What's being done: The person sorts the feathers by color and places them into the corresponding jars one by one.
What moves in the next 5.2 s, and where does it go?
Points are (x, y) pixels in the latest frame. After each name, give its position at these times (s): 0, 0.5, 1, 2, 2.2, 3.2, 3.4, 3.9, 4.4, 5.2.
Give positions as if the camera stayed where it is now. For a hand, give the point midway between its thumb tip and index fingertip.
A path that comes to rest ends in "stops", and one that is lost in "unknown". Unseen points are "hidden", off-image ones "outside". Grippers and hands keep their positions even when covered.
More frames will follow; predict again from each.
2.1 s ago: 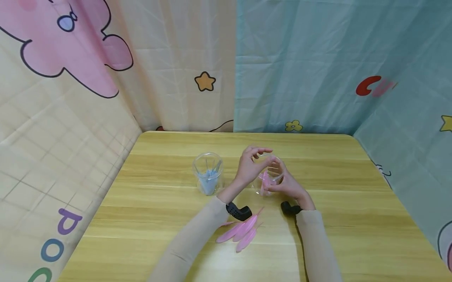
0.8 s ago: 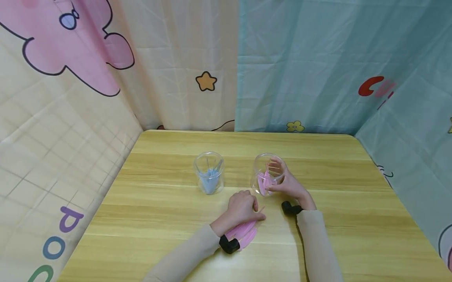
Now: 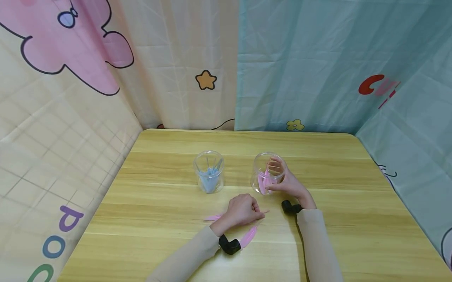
pink feather: (248, 221) (249, 217) (260, 180) (263, 180) hidden hidden hidden hidden hidden hidden
pink feather: (229, 228) (229, 228) (229, 228) (229, 228) (229, 228) (227, 226) (226, 225) (236, 218) (245, 208) (263, 178)
left hand: (260, 217) (262, 201) (266, 159) (256, 155) (254, 177) (242, 218) (243, 218) (246, 210) (249, 190) (258, 142)

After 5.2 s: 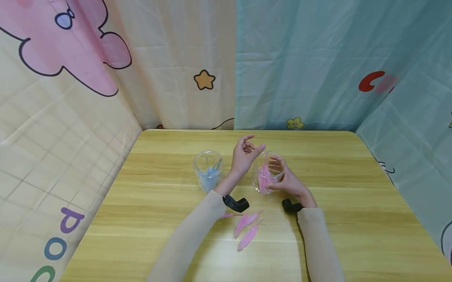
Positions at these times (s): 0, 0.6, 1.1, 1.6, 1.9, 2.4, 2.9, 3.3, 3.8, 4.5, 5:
pink feather: (241, 225) (241, 225) (239, 221) (238, 217) (237, 215) (236, 219) (231, 222) hidden hidden hidden (262, 161)
pink feather: (249, 220) (249, 220) (249, 220) (244, 221) (246, 212) (246, 218) (242, 222) stops
left hand: (258, 141) (253, 193) (251, 219) (251, 216) (253, 206) (252, 211) (250, 215) (248, 215) (243, 218) (252, 193) (262, 143)

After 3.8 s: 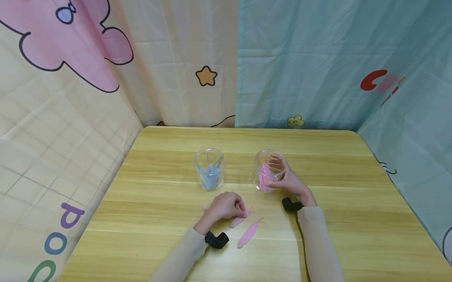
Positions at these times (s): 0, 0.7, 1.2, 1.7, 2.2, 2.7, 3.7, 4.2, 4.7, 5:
pink feather: hidden hidden (263, 159) (265, 175) hidden hidden hidden hidden hidden hidden
pink feather: (238, 220) (238, 220) (238, 220) (238, 220) (238, 220) (238, 220) (242, 207) (261, 164) (265, 173) hidden
left hand: (243, 216) (253, 191) (264, 141) (259, 149) (253, 192) (252, 212) (257, 195) (264, 149) (267, 144) (258, 154)

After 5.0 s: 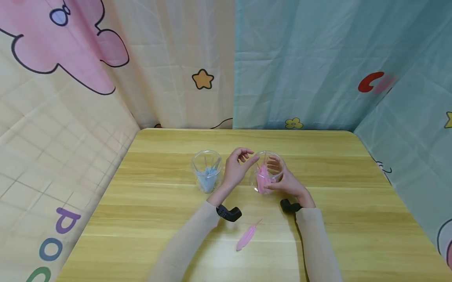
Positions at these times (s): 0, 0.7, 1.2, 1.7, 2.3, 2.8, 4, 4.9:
pink feather: hidden hidden hidden hidden (226, 219) (232, 199) (263, 179) hidden
left hand: (255, 156) (235, 210) (228, 221) (227, 222) (228, 221) (243, 187) (252, 159) (256, 228)

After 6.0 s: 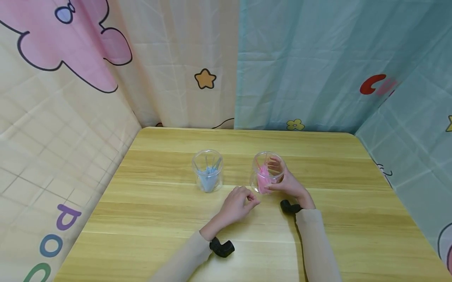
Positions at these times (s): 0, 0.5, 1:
pink feather: (254, 196) (260, 163) hidden
left hand: (257, 203) (262, 150) unknown

